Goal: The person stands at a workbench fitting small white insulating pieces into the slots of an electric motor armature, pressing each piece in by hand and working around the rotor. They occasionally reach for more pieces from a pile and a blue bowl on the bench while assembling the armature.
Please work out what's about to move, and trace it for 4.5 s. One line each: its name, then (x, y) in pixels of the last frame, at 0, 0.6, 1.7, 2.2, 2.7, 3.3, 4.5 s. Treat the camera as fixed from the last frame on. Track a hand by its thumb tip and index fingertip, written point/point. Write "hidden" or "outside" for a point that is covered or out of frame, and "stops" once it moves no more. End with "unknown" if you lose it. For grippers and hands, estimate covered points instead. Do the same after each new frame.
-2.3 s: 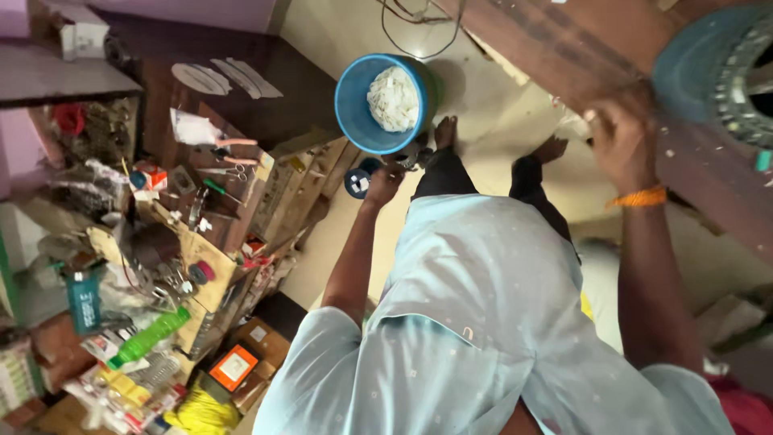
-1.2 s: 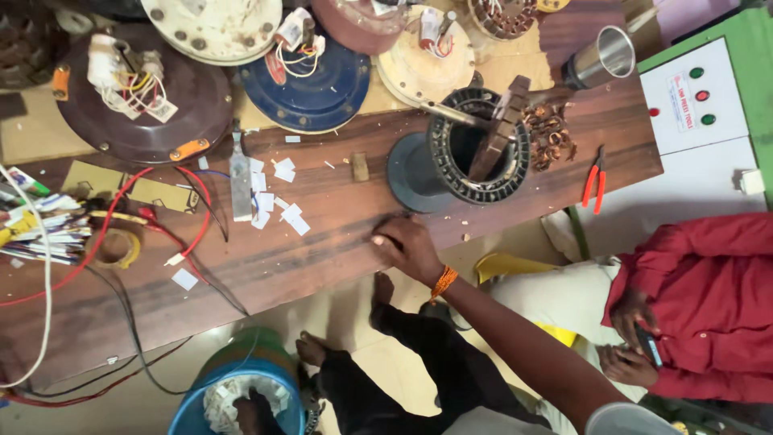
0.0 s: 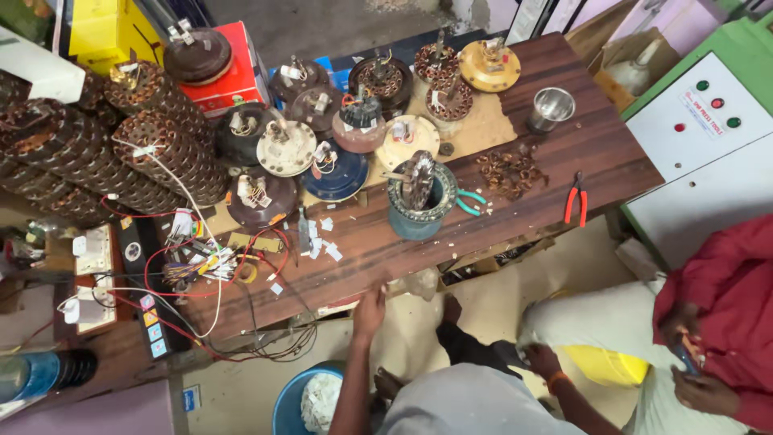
small white insulating piece: hidden hidden hidden (369, 252) (386, 235) (393, 236) (409, 244)
left hand: (384, 287)/(383, 280) (376, 211)/(356, 202) (372, 220)/(351, 206) (356, 234)/(351, 218) (373, 232)/(367, 208) (390, 247)/(389, 230) (411, 241)/(403, 248)
right hand: (508, 336)/(508, 338) (502, 262)/(491, 256) (492, 259)/(484, 261) (418, 256)/(406, 243) (390, 237)/(385, 230) (398, 233)/(391, 232) (416, 251)/(420, 240)

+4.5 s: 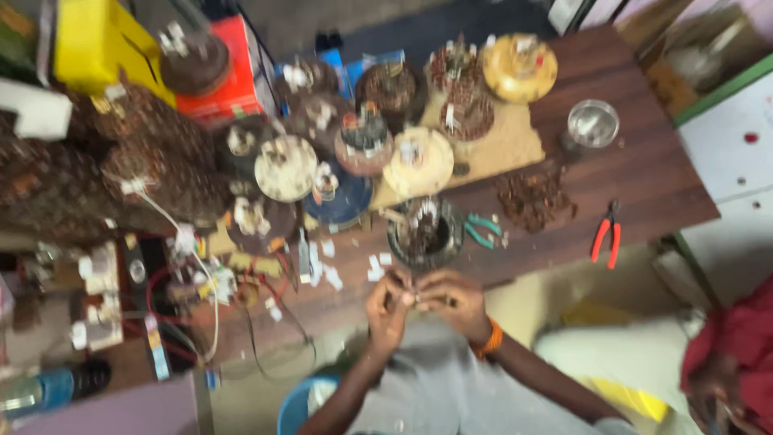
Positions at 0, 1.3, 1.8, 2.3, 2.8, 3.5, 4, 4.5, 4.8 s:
small white insulating piece: (409, 296) (417, 223) (418, 224) (416, 220) (422, 224) hidden hidden hidden hidden
small white insulating piece: hidden hidden hidden hidden hidden hidden hidden (453, 303) (444, 290)
left hand: (411, 294)/(403, 299) (408, 247)/(400, 215) (411, 253)/(399, 217) (413, 254)/(402, 220) (419, 256)/(407, 220) (414, 291)/(397, 268) (426, 324)/(429, 314) (446, 302)/(445, 297) (440, 294)/(440, 289)
right hand: (417, 304)/(421, 293) (420, 226)/(423, 225) (428, 227)/(431, 213) (421, 227)/(424, 222) (429, 229)/(431, 223) (495, 271)/(495, 269) (484, 283)/(484, 283) (457, 305)/(450, 298) (451, 296)/(447, 290)

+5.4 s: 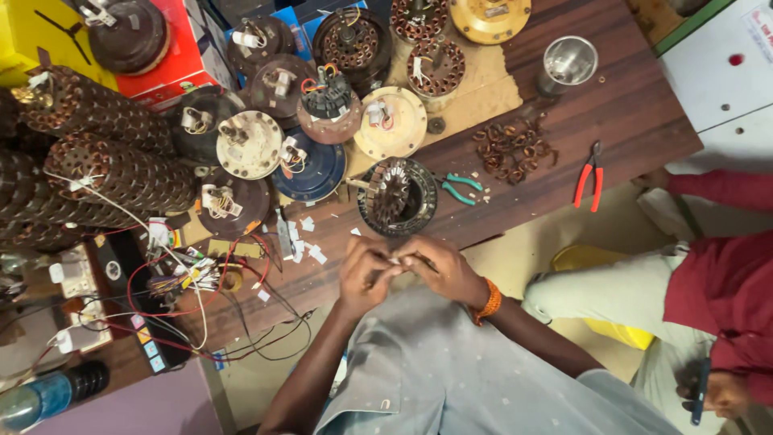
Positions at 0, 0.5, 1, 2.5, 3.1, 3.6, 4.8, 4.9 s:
small white insulating piece: (395, 260) (414, 247) (389, 189) hidden hidden hidden hidden hidden
small white insulating piece: (355, 231) (355, 231) (355, 231) (355, 231) (373, 291) (388, 299) (383, 269) (376, 270)
small white insulating piece: (364, 247) (364, 247) (364, 247) (364, 247) (361, 248) (343, 244) stops
left hand: (403, 264)/(387, 266) (403, 243)/(400, 246) (386, 210)/(370, 187) (352, 239)/(347, 230) (384, 288)/(382, 281) (392, 299)/(392, 290) (390, 283)/(379, 264) (385, 278)/(373, 260)
right hand: (407, 262)/(404, 255) (421, 249)/(423, 245) (394, 191)/(397, 187) (468, 229)/(456, 223) (387, 246)/(369, 231) (415, 249)/(406, 242) (388, 262)/(385, 256) (382, 261)/(379, 257)

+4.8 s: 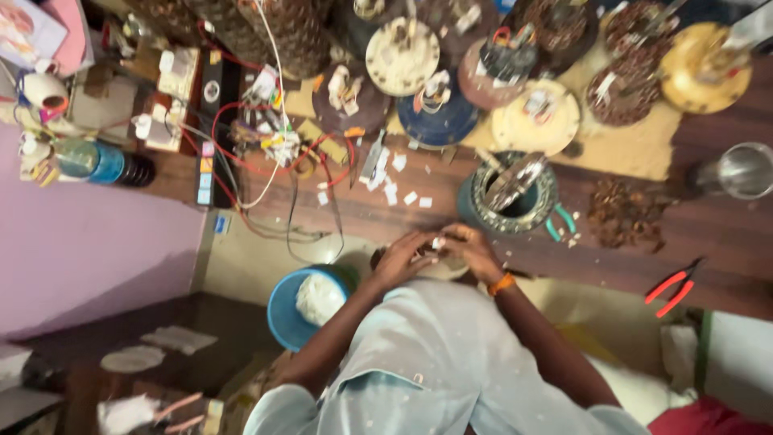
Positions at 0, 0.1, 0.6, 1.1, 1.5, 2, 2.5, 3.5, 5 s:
slotted motor armature with shaft: (515, 181) (515, 181) (515, 181) (515, 181) (515, 181) (515, 181) (515, 181) (511, 183) (499, 185)
small white insulating piece: (437, 243) (436, 240) (444, 233) (452, 233) (456, 241) (457, 235) (469, 232) (510, 212) hidden
left hand: (434, 258)/(435, 237) (436, 252)/(437, 230) (437, 246)/(445, 231) (454, 248)/(453, 237) (461, 250)/(452, 243) (456, 234)/(446, 237) (468, 232)/(461, 232) (482, 201)/(479, 165) (485, 174)/(477, 161)
right hand: (441, 240)/(440, 232) (442, 236)/(438, 231) (446, 228)/(447, 228) (455, 233)/(459, 234) (459, 241)/(460, 240) (456, 245)/(464, 234) (471, 242)/(474, 236) (510, 220)/(515, 218) (626, 277)/(612, 270)

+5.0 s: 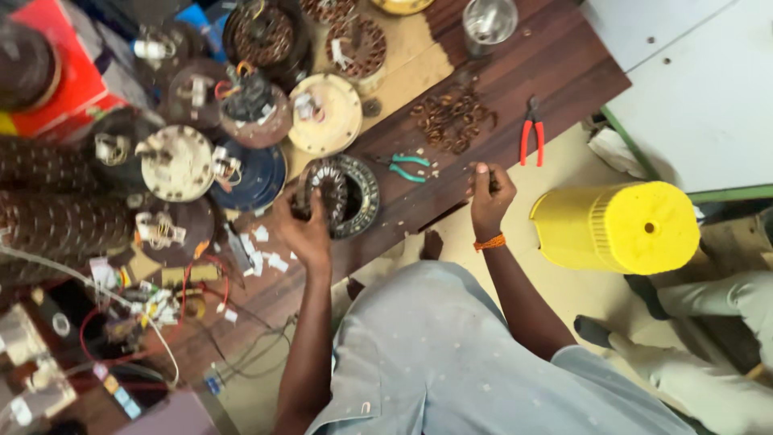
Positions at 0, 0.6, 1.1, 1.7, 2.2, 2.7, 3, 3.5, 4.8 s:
small white insulating piece: (286, 255) (286, 255) (286, 255) (286, 255) hidden hidden hidden (404, 265) (462, 285)
left hand: (316, 192)/(300, 189) (318, 191)/(303, 186) (339, 193)/(321, 185) (309, 274)/(308, 272) (317, 244)/(315, 235) (319, 249)/(313, 238) (320, 250)/(312, 245) (389, 263)/(387, 256) (365, 241)/(369, 224)
right hand: (482, 166)/(472, 169) (572, 241)/(735, 242) (552, 231)/(686, 240) (463, 188)/(455, 183) (413, 238)/(407, 232) (443, 247)/(436, 240) (532, 211)/(547, 206) (480, 259)/(484, 232) (437, 285)/(438, 292)

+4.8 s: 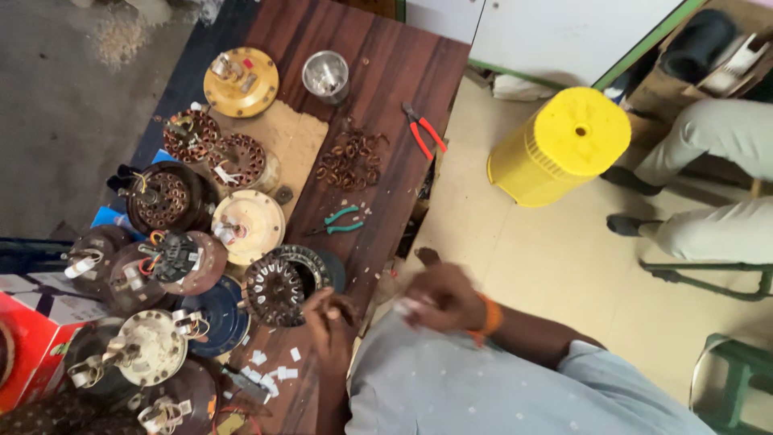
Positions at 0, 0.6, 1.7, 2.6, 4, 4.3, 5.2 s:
small white insulating piece: (403, 308) (334, 337) (304, 317) (276, 301) hidden hidden hidden
left hand: (336, 310)/(332, 293) (369, 348)/(353, 338) (306, 337)/(307, 322) (306, 308)/(275, 299) (294, 373)/(288, 370) (312, 344)/(307, 343) (362, 311)/(359, 298)
right hand: (409, 311)/(414, 316) (352, 331)/(358, 325) (339, 302)/(336, 303) (291, 286)/(292, 280) unknown

